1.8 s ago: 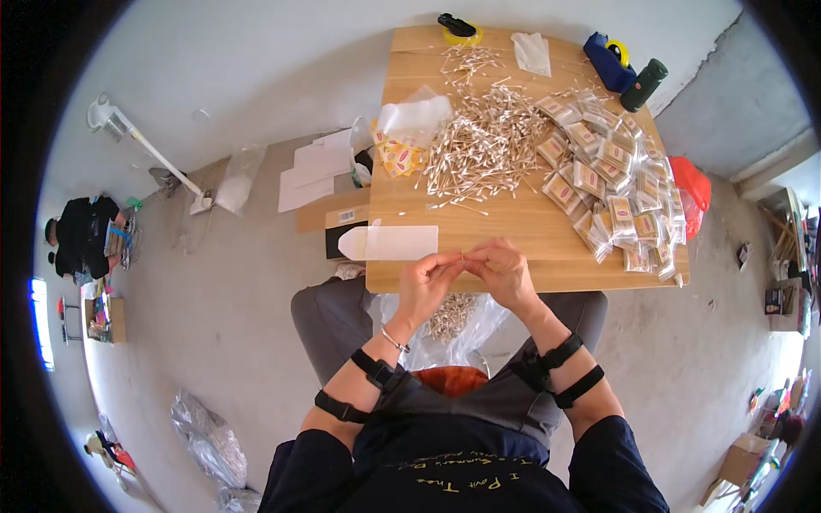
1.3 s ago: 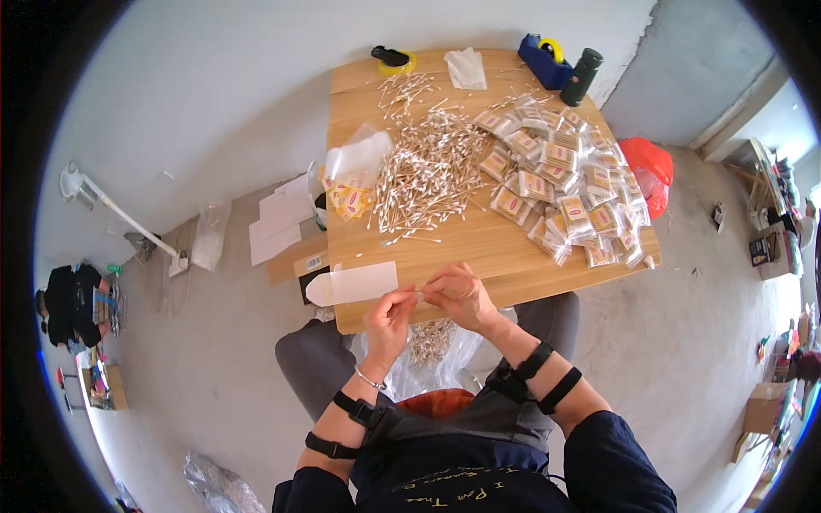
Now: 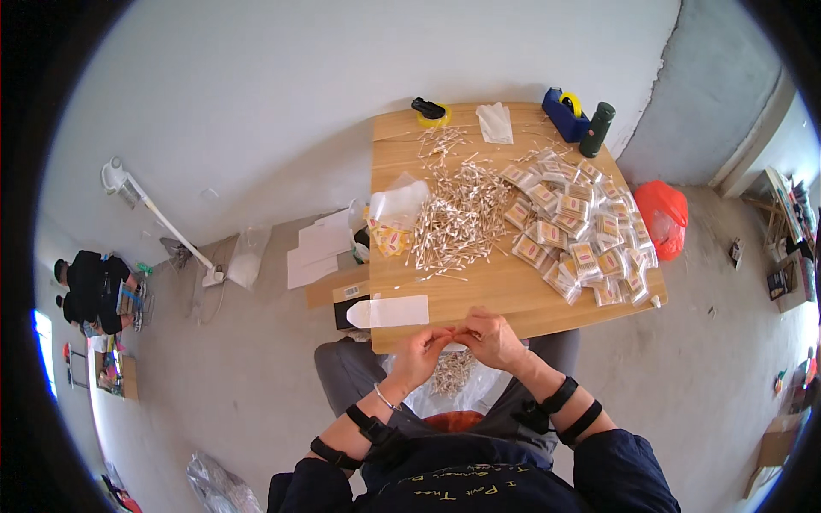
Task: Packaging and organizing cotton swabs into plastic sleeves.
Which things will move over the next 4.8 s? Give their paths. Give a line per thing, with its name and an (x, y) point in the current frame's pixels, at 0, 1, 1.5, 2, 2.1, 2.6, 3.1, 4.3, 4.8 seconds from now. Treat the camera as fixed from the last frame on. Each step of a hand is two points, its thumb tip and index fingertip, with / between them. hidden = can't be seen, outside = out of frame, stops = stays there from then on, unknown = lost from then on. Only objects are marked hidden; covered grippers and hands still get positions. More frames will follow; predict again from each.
filled packet of cotton swabs: (453, 344) (464, 332) (485, 325) (610, 244) (591, 215) stops
empty clear plastic sleeve: hidden hidden hidden hidden hidden (408, 206) (414, 221) (385, 319) (381, 339)
left hand: (446, 338)/(447, 334) (447, 327)/(448, 326) (471, 321)/(469, 320) (406, 311)/(406, 308) (406, 313)/(404, 309) (415, 319)/(412, 315) (415, 317)/(411, 313) (378, 323)/(382, 318) (389, 342)/(386, 335)
right hand: (457, 339)/(458, 335) (468, 332)/(470, 327) (493, 323)/(495, 320) (596, 245)/(606, 240) (577, 240)/(588, 232) (414, 222)/(423, 207) (430, 211)/(429, 210) (400, 322)/(403, 328) (390, 328)/(397, 337)

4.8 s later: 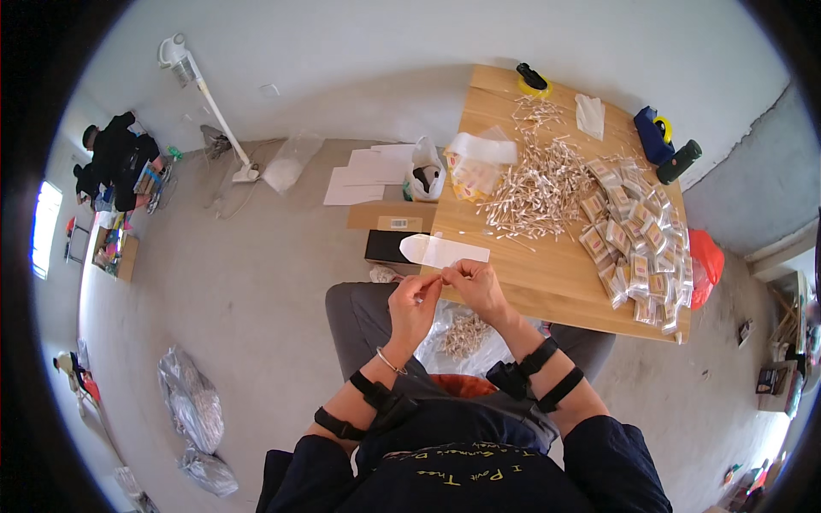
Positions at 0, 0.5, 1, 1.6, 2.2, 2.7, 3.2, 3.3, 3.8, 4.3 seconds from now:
empty clear plastic sleeve: (431, 280) (417, 281) (434, 260) (437, 262) (434, 266) (436, 257) (411, 242) (405, 244) (384, 242) (389, 246)
left hand: (440, 284)/(437, 276) (443, 290)/(443, 284) (441, 282)/(429, 270) (442, 283)/(443, 280) (425, 279)/(422, 274) (433, 275)/(425, 267) (418, 271)/(414, 271) (414, 272)/(410, 270) (390, 254)/(392, 252) (394, 253)/(397, 255)
right hand: (444, 270)/(447, 282) (444, 275)/(443, 275) (443, 272)/(441, 271) (441, 274)/(443, 280) (434, 280)/(442, 284) (440, 273)/(440, 277) (440, 260)/(443, 256) (433, 263)/(435, 260) (408, 236)/(407, 236) (411, 239)/(409, 238)

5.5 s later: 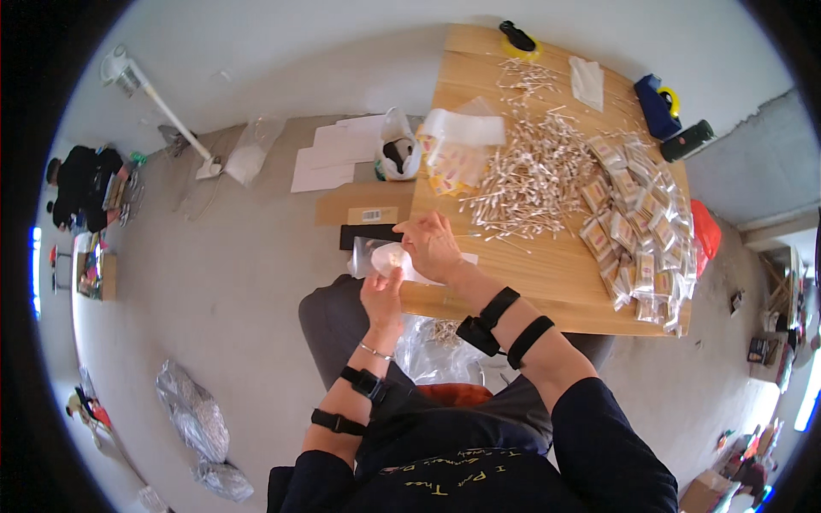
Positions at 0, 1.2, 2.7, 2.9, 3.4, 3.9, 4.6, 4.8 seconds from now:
small bunch of cotton swabs: hidden (486, 258) (467, 256) (467, 257) (469, 265) (471, 272) (455, 276) (457, 275)
left hand: (398, 268)/(391, 258) (459, 279)/(459, 249) (460, 273)/(458, 260) (459, 273)/(456, 251) (462, 277)/(466, 256) (454, 288)/(460, 268) (456, 289)/(450, 282) (460, 289)/(452, 255)
right hand: (407, 249)/(399, 231) (512, 256)/(523, 230) (541, 255)/(547, 243) (509, 255)/(510, 237) (489, 270)/(478, 254) (496, 278)/(493, 265) (485, 272)/(488, 267) (484, 276)/(486, 271)

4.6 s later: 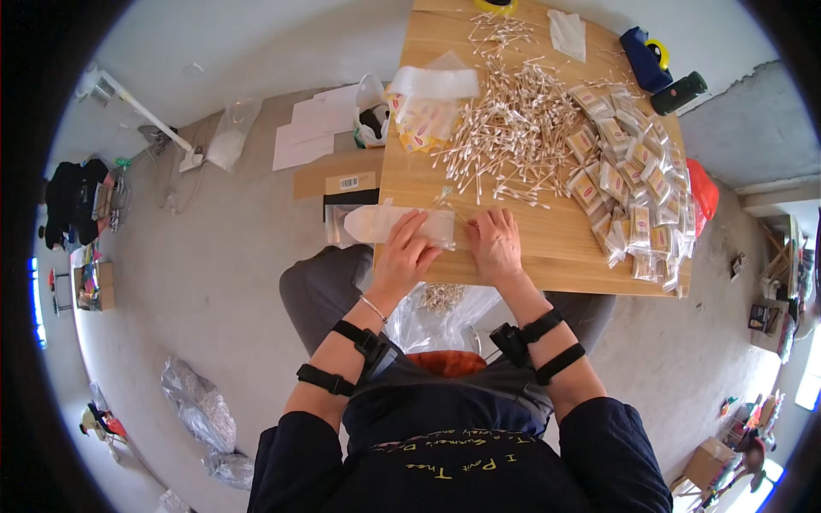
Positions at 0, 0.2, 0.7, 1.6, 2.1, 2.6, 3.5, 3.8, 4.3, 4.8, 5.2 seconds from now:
single cotton swab: hidden hidden hidden hidden hidden hidden hidden (479, 198) (503, 243) (493, 268) (492, 277)
left hand: (436, 250)/(430, 243) (441, 250)/(429, 214) (446, 251)/(432, 202) (444, 253)/(430, 210) (444, 253)/(431, 210) (446, 252)/(436, 217) (444, 255)/(428, 207) (445, 249)/(422, 198) (475, 253)/(475, 244) (485, 280)/(479, 252) (476, 266)/(479, 258)
right hand: (467, 231)/(470, 225) (467, 235)/(468, 230) (457, 221)/(453, 211) (441, 204)/(445, 202) (440, 208)/(442, 200) (456, 212)/(441, 193) (449, 225)/(449, 221) (475, 216)/(472, 208) (486, 253)/(487, 242) (495, 278)/(500, 270) (494, 280)/(501, 280)

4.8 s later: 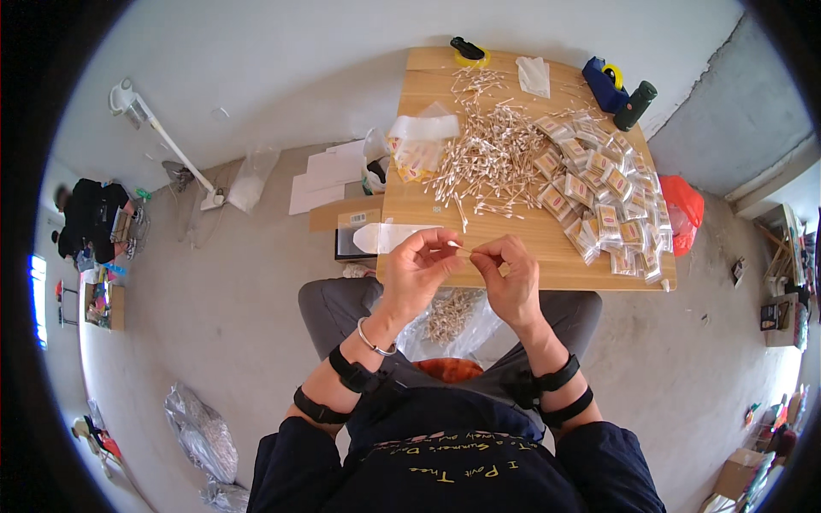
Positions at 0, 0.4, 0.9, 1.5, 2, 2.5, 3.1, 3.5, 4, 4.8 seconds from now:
single cotton swab: (467, 250) (466, 256) (465, 245) (452, 268) (449, 271) (445, 276) (421, 278) hidden hidden hidden
left hand: (460, 257)/(454, 238) (450, 243)/(454, 241) (460, 282)/(460, 284) (439, 254)/(450, 252) (440, 266)/(451, 262) (434, 263)/(446, 259) (409, 284)/(403, 260) (421, 259)/(416, 230) (440, 264)/(430, 231) (407, 246)/(398, 216)
right hand: (471, 260)/(473, 253) (469, 260)/(474, 258) (475, 261)/(466, 259) (459, 277)/(459, 273) (450, 276)/(446, 283) (450, 278)/(444, 286) (432, 283)/(434, 279) (450, 244)/(460, 226) (451, 239)/(451, 234) (419, 275)/(429, 236)

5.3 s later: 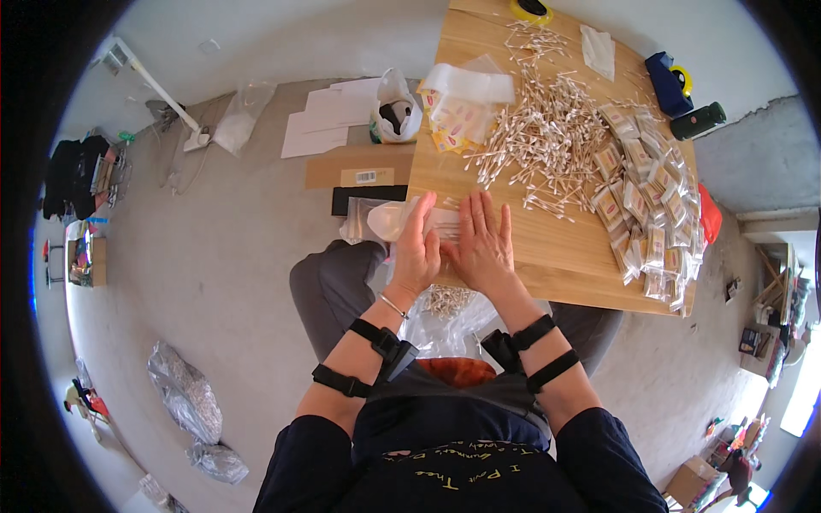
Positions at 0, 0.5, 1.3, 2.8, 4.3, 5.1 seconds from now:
right hand: (442, 242)/(469, 196) (445, 254)/(460, 213) (430, 289)/(451, 239) unknown

